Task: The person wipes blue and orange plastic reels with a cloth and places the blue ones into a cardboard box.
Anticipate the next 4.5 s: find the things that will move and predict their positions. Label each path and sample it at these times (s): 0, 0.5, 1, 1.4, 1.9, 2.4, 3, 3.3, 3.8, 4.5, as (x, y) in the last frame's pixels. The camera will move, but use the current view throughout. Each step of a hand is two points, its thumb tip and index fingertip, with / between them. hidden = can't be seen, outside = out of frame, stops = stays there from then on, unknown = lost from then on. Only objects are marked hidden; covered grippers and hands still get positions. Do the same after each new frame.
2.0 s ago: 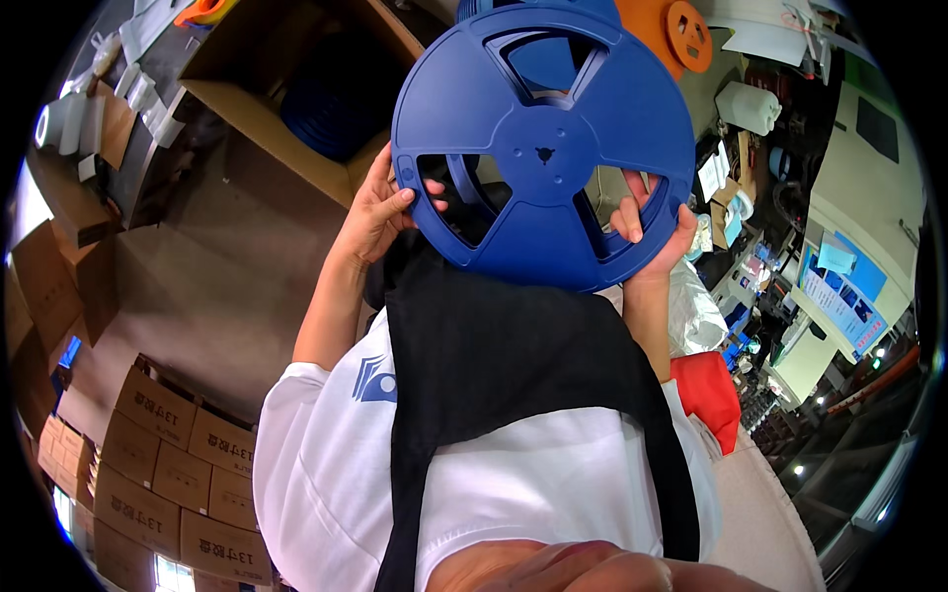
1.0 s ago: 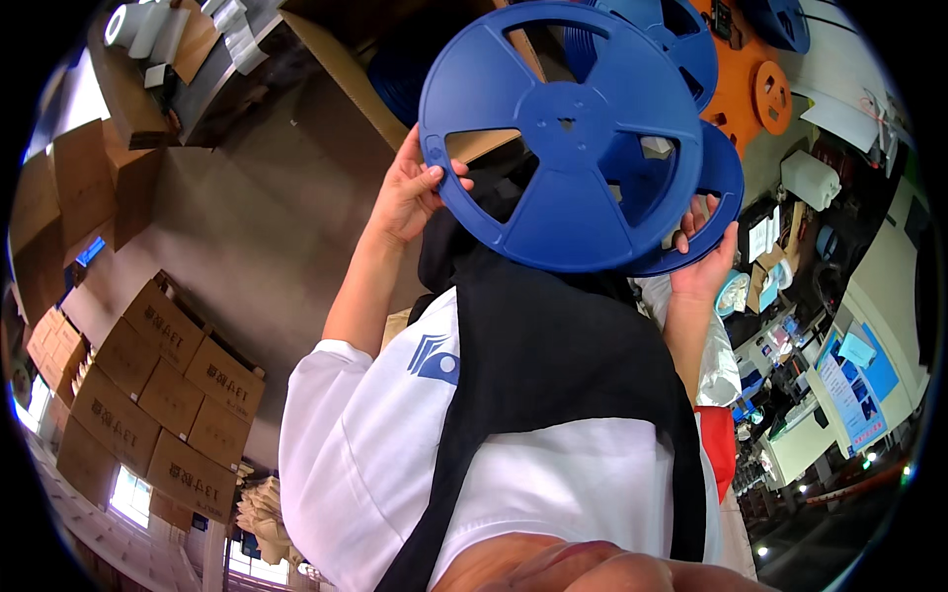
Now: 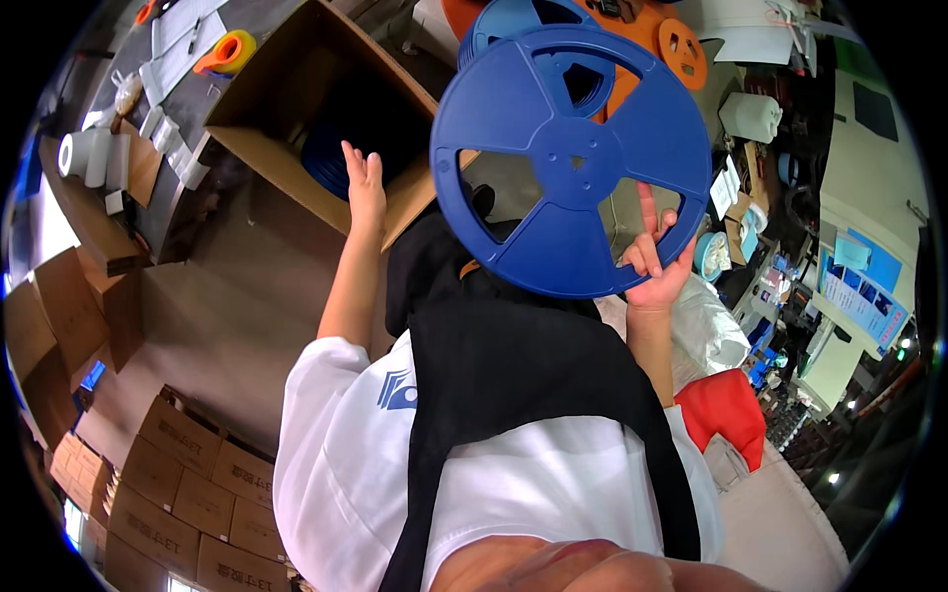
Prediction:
blue plastic reel: (575, 160) (516, 172) (527, 181) (528, 186) (522, 191) (552, 110) (423, 132) (432, 135) (450, 148) (373, 133)
left hand: (372, 154)/(344, 147) (549, 181)/(508, 135) (552, 165)/(522, 150) (592, 231)/(590, 155) (551, 237)/(568, 180) (436, 158)/(405, 116) (380, 164)/(462, 128) (381, 165)/(469, 135) (400, 172)/(488, 149) (341, 166)/(393, 129)
right hand: (694, 229)/(673, 220) (658, 215)/(623, 224) (662, 224)/(629, 235) (661, 234)/(638, 247) (652, 227)/(629, 242) (708, 190)/(673, 187) (671, 185)/(660, 141) (648, 169)/(637, 133) (611, 173)/(635, 124) (626, 120)/(622, 119)

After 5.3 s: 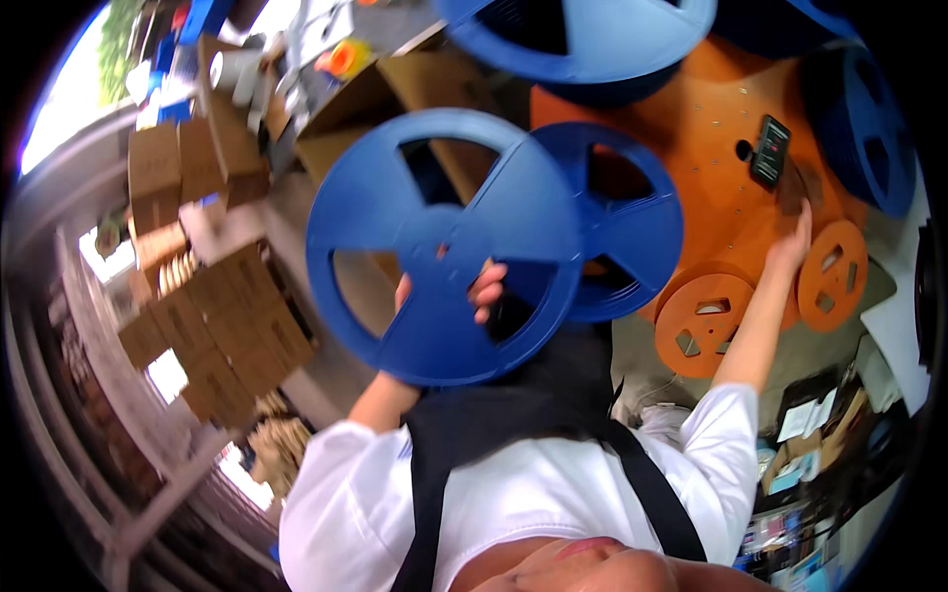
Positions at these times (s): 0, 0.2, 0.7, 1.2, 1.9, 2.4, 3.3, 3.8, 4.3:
blue plastic reel: (443, 249) (457, 241) (412, 254) (373, 272) (362, 281) (388, 279) (346, 259) (343, 261) (419, 209)
brown cloth: (797, 188) (753, 309) (333, 327) (274, 317) (276, 335) (346, 324) (367, 370) (403, 364) (441, 384)
left hand: (408, 266)/(461, 244) (420, 258)/(480, 231) (388, 281)/(419, 276) (359, 284)/(378, 278) (356, 300)/(378, 303) (366, 291)/(413, 288) (337, 267)/(364, 268) (328, 274)/(360, 256) (412, 209)/(436, 204)
right hand: (809, 214)/(803, 198) (717, 358)/(713, 306) (390, 324)/(365, 295) (344, 307)/(324, 276) (370, 312)/(348, 271) (457, 285)/(446, 235) (457, 321)/(470, 286) (499, 330)/(512, 297) (530, 355)/(541, 327)

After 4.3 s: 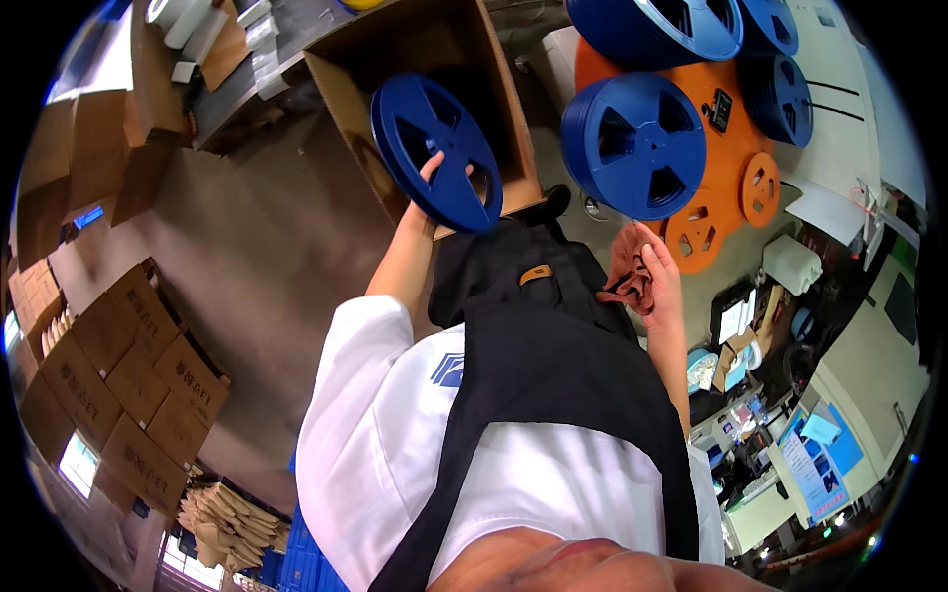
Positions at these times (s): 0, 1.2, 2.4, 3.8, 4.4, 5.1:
brown cloth: (628, 272) (615, 178) (622, 174) (552, 323) (571, 314) (581, 306)
blue plastic reel: (647, 145) (647, 145) (647, 145) (647, 145) (620, 145) (609, 149)
left hand: (435, 152)/(456, 149) (416, 199)/(411, 206) (468, 167)/(446, 164) (540, 157)/(538, 156) (554, 137)/(511, 104) (538, 138)/(527, 132)
right hand: (644, 245)/(634, 226) (587, 147)/(602, 147) (599, 155)/(616, 174) (556, 297)/(552, 286) (585, 288)/(578, 281) (594, 280)/(588, 273)

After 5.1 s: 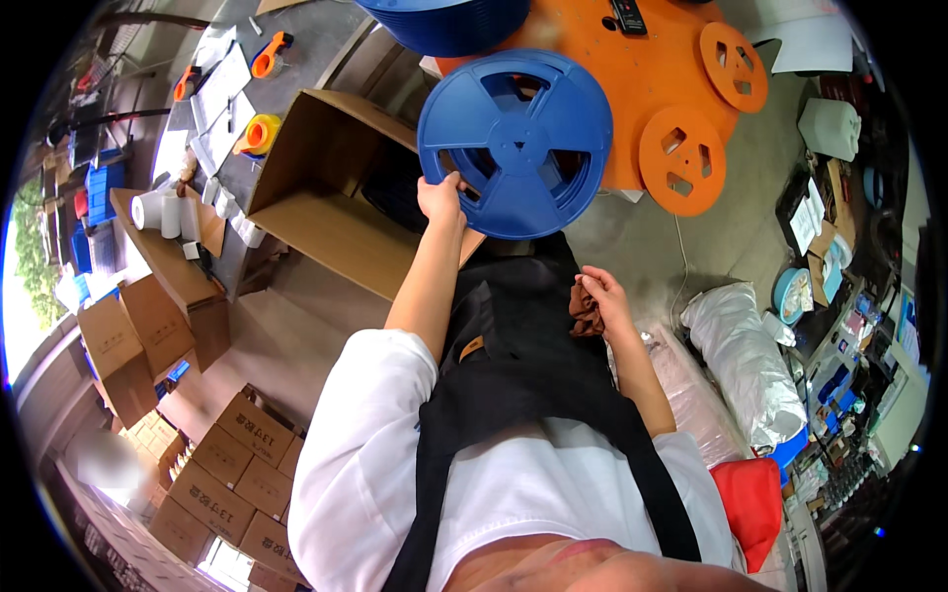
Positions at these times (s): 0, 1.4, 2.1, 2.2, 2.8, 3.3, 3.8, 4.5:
brown cloth: (585, 309) (396, 190) (446, 233) (426, 260) (499, 204) (379, 276) (458, 282) (283, 313)
blue plastic reel: (517, 157) (423, 279) (412, 273) (414, 274) (402, 262) (343, 265) (394, 247) (469, 228)
blue plastic reel: (517, 151) (420, 271) (410, 267) (412, 268) (399, 256) (350, 264) (401, 248) (476, 232)
blue plastic reel: (517, 144) (398, 293) (387, 289) (388, 288) (374, 274) (378, 239) (455, 208) (534, 195)
left hand: (458, 172)/(446, 172) (362, 315)/(367, 313) (353, 321)/(359, 323) (355, 322)/(360, 324) (349, 312)/(355, 314) (464, 320)/(410, 258) (469, 313)/(442, 295) (282, 316)/(277, 310)
right hand: (585, 278)/(581, 270) (412, 252)/(375, 228) (451, 280)/(429, 279) (444, 302)/(426, 300) (524, 192)/(509, 169) (393, 284)/(384, 253) (497, 296)/(468, 261) (603, 260)/(584, 237)

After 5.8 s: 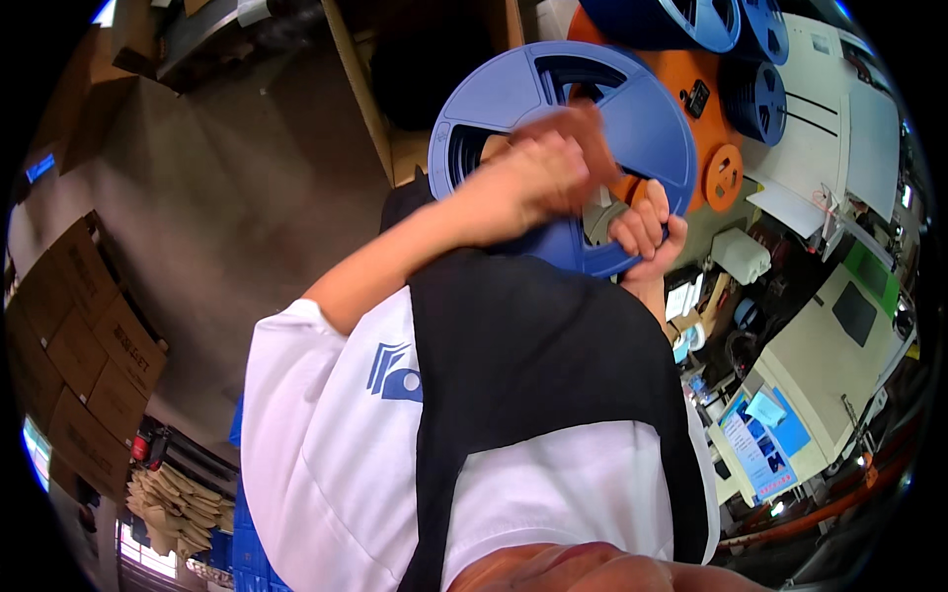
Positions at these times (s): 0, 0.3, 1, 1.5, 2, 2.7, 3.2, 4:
brown cloth: (563, 151) (485, 168) (485, 163) (444, 205) (390, 188) (387, 186) (385, 157) (498, 87)
blue plastic reel: (563, 154) (602, 126) (590, 115) (538, 100) (462, 74) (439, 78) (381, 90) hidden
blue plastic reel: (566, 161) (602, 135) (593, 126) (603, 151) (614, 165) (626, 175) (640, 146) (567, 155)
blue plastic reel: (569, 167) (601, 142) (595, 135) (614, 162) (616, 174) (628, 184) (641, 154) (573, 164)
left hand: (534, 196)/(559, 169) (462, 222)/(486, 184) (473, 192)/(494, 166) (431, 188)/(432, 176) (369, 161)/(372, 139) (365, 164)/(368, 145) (373, 143)/(368, 141) (552, 162)/(567, 116)
right hand: (681, 221)/(666, 220) (710, 209)/(697, 208) (740, 178)/(713, 177) (701, 130)/(664, 121) (703, 180)/(672, 170) (709, 205)/(672, 194) (731, 250)/(699, 228) (693, 234)/(653, 240)

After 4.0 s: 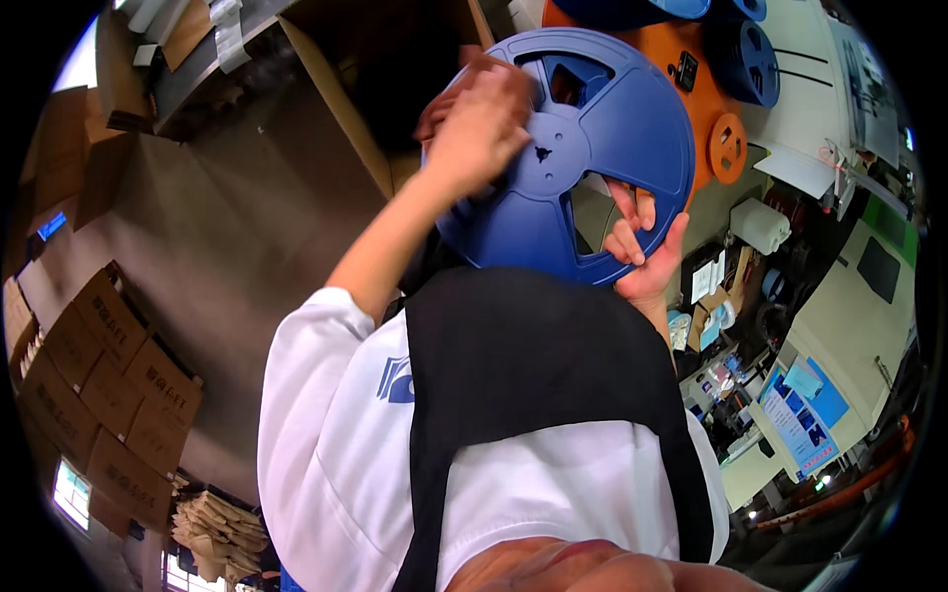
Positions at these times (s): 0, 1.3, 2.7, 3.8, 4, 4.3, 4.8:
brown cloth: (474, 98) (428, 212) (405, 196) (552, 150) (531, 132) (568, 85) (518, 227)
blue plastic reel: (551, 154) (502, 95) (373, 124) hidden hidden hidden hidden
blue plastic reel: (558, 161) (673, 147) (618, 126) (546, 146) (547, 151) (532, 146) (567, 110)
left hand: (540, 163)/(547, 114) (414, 184)/(417, 158) (391, 169)/(385, 161) (581, 210)/(601, 152) (574, 187)/(588, 136) (613, 170)/(636, 111) (514, 265)/(530, 244)
right hand: (690, 214)/(651, 226) (748, 214)/(707, 176) (722, 191)/(676, 165) (678, 210)/(634, 227) (676, 201)/(634, 219) (673, 193)/(622, 213) (696, 172)/(664, 183)

